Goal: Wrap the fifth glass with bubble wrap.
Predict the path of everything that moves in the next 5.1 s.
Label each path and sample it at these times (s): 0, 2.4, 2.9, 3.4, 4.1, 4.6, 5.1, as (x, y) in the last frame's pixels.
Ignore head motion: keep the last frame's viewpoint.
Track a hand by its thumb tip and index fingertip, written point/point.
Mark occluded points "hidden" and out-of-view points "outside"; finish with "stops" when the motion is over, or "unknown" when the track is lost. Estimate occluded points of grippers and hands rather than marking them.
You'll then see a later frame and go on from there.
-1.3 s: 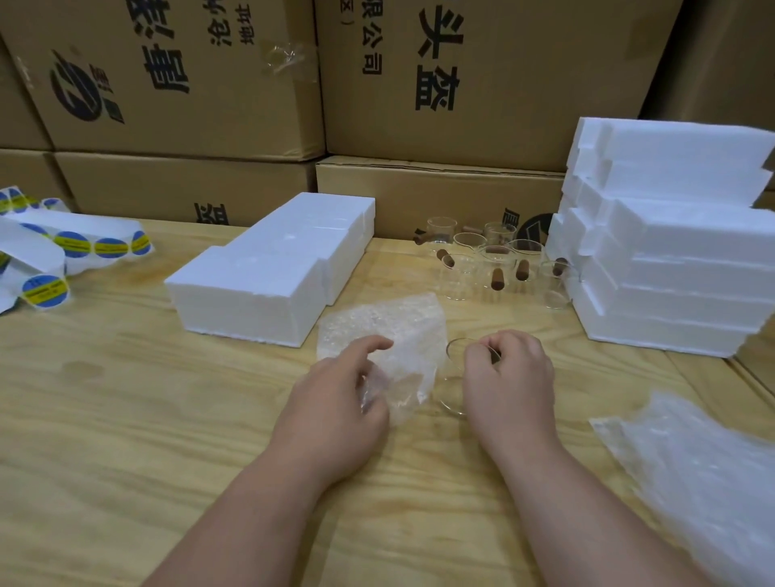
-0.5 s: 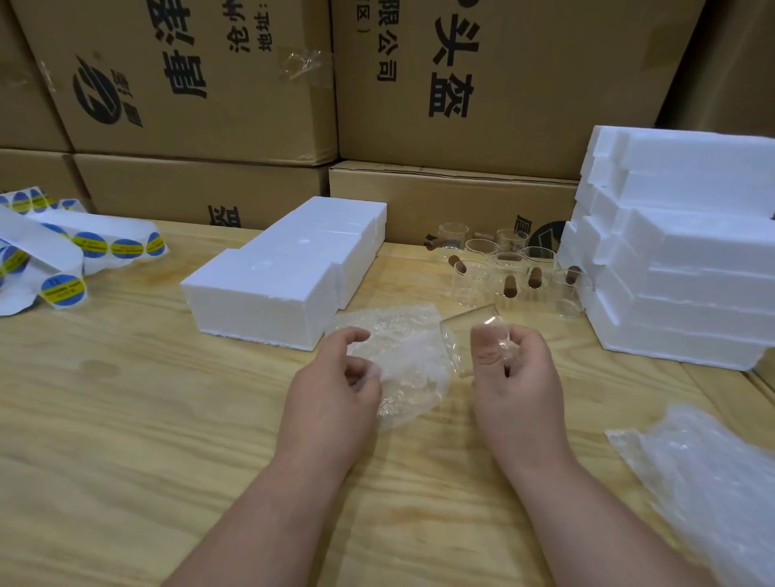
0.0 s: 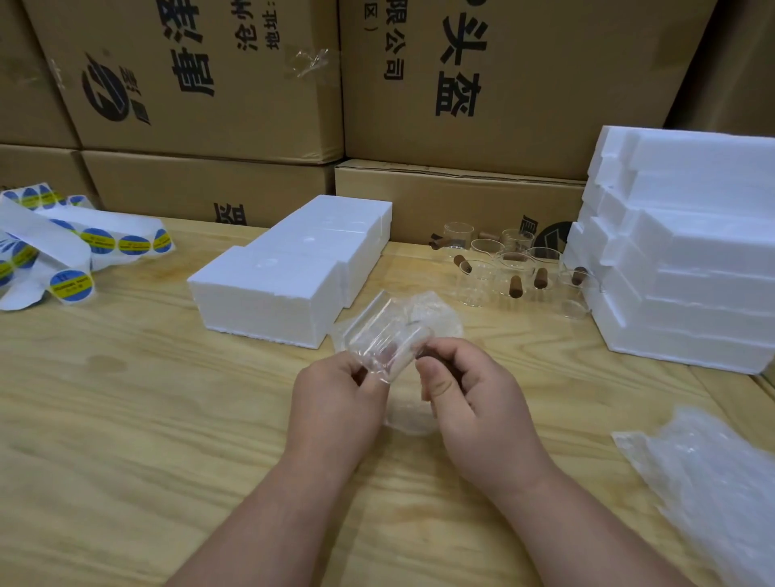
clear glass cup with wooden handle: (385, 336) hidden (413, 342) (394, 350) (394, 348) (400, 365) (420, 373)
bubble wrap pouch: (409, 351) hidden (445, 372) (425, 350) (451, 330) (438, 323) (443, 344)
left hand: (380, 357)/(378, 398) (448, 367)/(450, 355) (357, 315)/(405, 319) (379, 324)/(400, 313) (373, 316)/(415, 311) (372, 313)/(411, 312) (385, 318)/(440, 327)

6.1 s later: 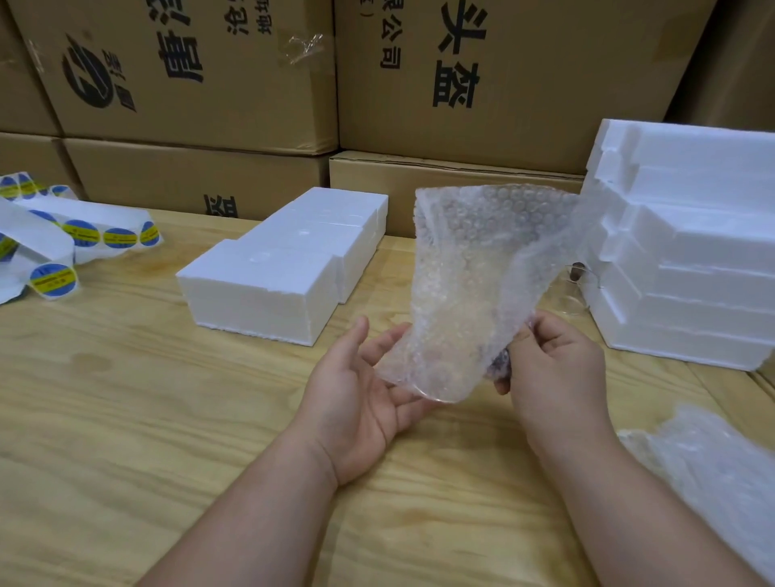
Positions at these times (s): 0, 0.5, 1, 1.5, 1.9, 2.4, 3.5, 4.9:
clear glass cup with wooden handle: (448, 361) (427, 363) (426, 366) (450, 394) (406, 356) (470, 353) (412, 361) (452, 358)
bubble wrap pouch: (475, 290) (415, 308) (411, 315) (431, 340) (390, 335) (472, 338) (412, 345) (461, 336)
left hand: (377, 315)/(424, 330) (402, 332)/(450, 351) (392, 335)/(447, 351) (427, 383)/(481, 372) (431, 366)/(432, 370) (476, 392)/(452, 315) (424, 365)/(423, 360) (436, 365)/(435, 328)
right hand: (507, 317)/(495, 339) (495, 311)/(464, 331) (507, 310)/(511, 378) (546, 299)/(536, 360) (455, 345)/(433, 331) (463, 360)/(456, 362) (424, 386)/(425, 333) (450, 340)/(449, 345)

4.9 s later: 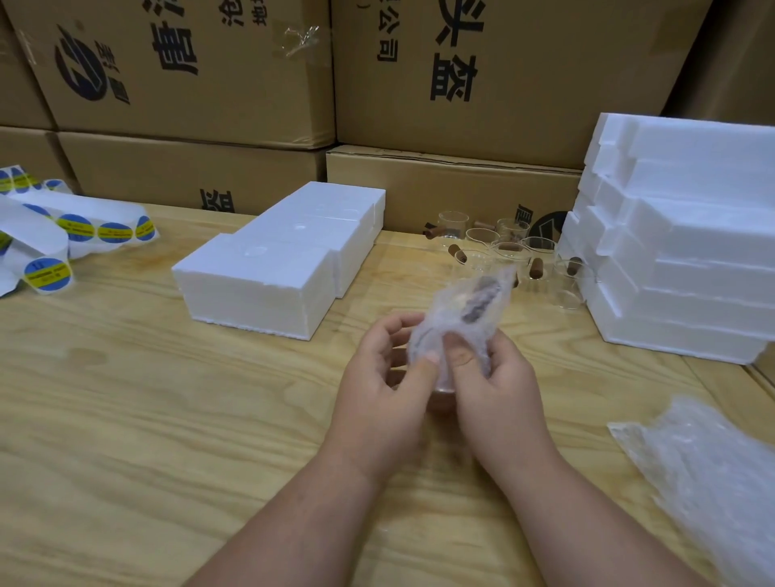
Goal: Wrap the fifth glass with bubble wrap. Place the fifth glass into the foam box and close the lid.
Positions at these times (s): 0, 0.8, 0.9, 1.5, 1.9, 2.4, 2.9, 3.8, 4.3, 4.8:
clear glass cup with wooden handle: (448, 351) (434, 349) (443, 347) (472, 347) (447, 356) (419, 363) (422, 358) (414, 335) (394, 322) (400, 324)
bubble wrap pouch: (457, 329) (440, 330) (449, 330) (488, 338) (457, 343) (424, 351) (428, 351) (421, 329) (400, 316) (406, 318)
white foam box lid: (704, 234) (704, 234) (704, 234) (704, 234) (704, 234) (704, 234) (704, 234) (704, 234) (704, 234) (683, 228)
white foam box base: (697, 278) (697, 278) (697, 278) (697, 278) (697, 278) (697, 278) (697, 278) (697, 278) (697, 278) (661, 279)
left hand: (432, 358)/(431, 321) (428, 354)/(427, 313) (429, 356)/(431, 311) (452, 380)/(461, 318) (456, 355)/(454, 328) (415, 368)/(421, 327) (409, 368)/(423, 341) (453, 343)/(414, 322) (418, 333)/(397, 311) (423, 334)/(397, 310)
right hand: (446, 333)/(445, 338) (439, 338)/(423, 335) (452, 333)/(434, 337) (461, 369)/(446, 364) (433, 358)/(421, 347) (420, 378)/(410, 342) (431, 367)/(431, 325) (504, 331)/(496, 338) (683, 309)/(636, 217) (671, 306)/(641, 253)

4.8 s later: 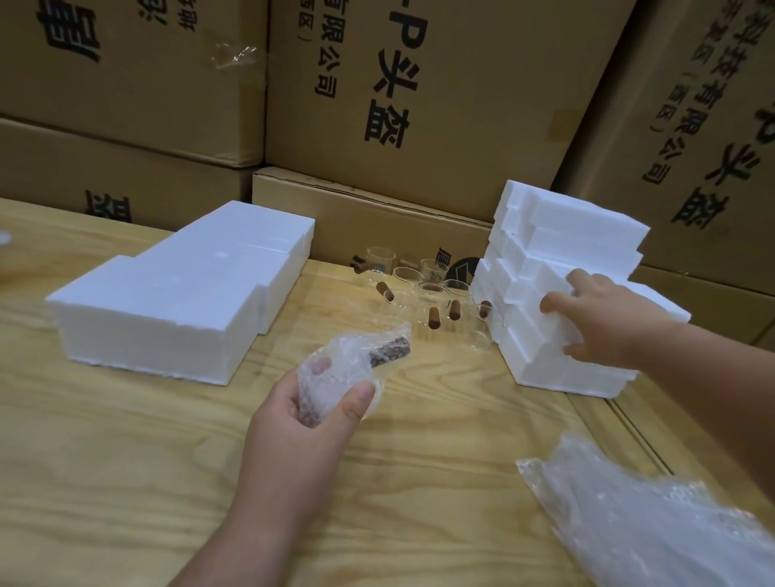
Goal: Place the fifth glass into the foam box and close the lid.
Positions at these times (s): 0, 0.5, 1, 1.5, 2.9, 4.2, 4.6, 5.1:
clear glass cup with wooden handle: (339, 379) (277, 365) (256, 361) (293, 365) (399, 440) (395, 438) (397, 436) (402, 446)
bubble wrap pouch: (345, 373) (283, 355) (262, 348) (301, 353) (406, 438) (396, 437) (405, 435) (410, 447)
white foam box lid: (579, 305) (516, 287) (375, 434) (429, 396) (439, 370) (443, 382) (434, 372) (437, 370)
white foam box base: (557, 335) (439, 342) (362, 496) (446, 489) stops
left hand: (365, 393)/(334, 360) (298, 363)/(274, 343) (276, 347)/(254, 355) (316, 357)/(284, 343) (421, 461)/(397, 394) (371, 414)/(379, 380) (419, 455)/(397, 385) (393, 426)/(379, 368)
right hand: (561, 353)/(540, 307) (480, 388)/(446, 318) (372, 498)/(368, 376) (490, 411)/(482, 415) (487, 363)/(507, 335) (361, 471)/(365, 375) (481, 383)/(475, 387) (476, 376)/(482, 396)

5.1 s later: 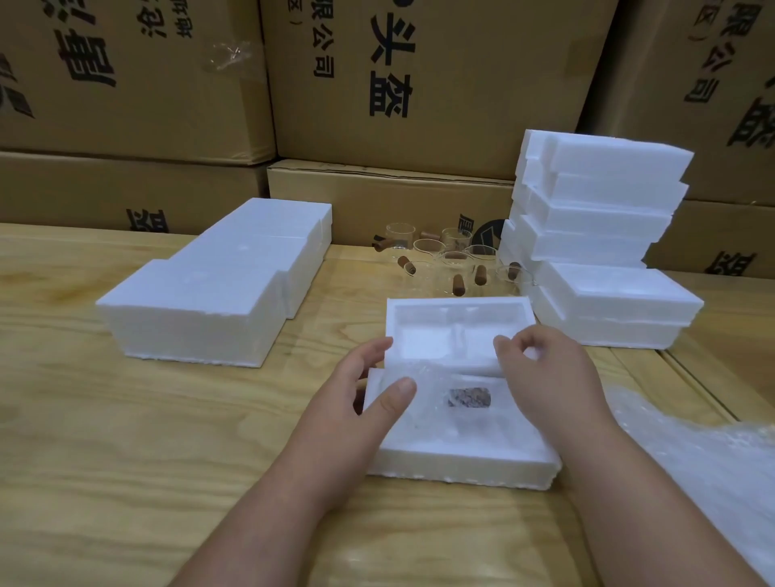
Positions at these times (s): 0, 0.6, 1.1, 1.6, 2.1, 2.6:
white foam box lid: (458, 333) (453, 324) (461, 360) (447, 376) (453, 391) (457, 395)
white foam box base: (463, 438) (463, 438) (463, 438) (463, 438) (463, 438) (455, 464)
left hand: (408, 386)/(395, 334) (365, 357)/(373, 329) (372, 370)/(362, 334) (384, 390)/(378, 349) (383, 398)/(383, 355) (373, 377)/(378, 343)
right hand: (500, 335)/(508, 354) (537, 293)/(513, 278) (543, 339)/(497, 343) (454, 361)/(459, 318) (434, 404)/(436, 331) (467, 340)/(472, 341)

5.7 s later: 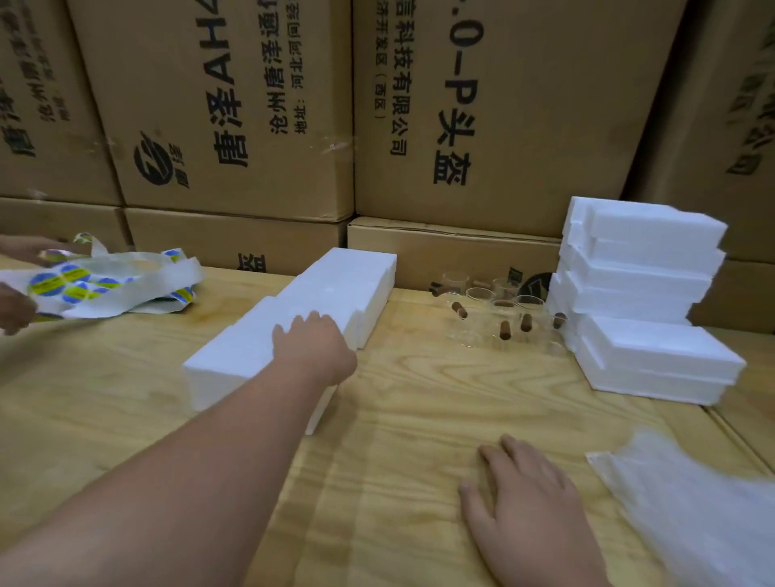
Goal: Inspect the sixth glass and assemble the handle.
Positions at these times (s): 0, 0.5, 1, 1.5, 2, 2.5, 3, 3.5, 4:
white foam box lid: (242, 357) (275, 363) stops
white foam box base: (216, 397) (276, 413) stops

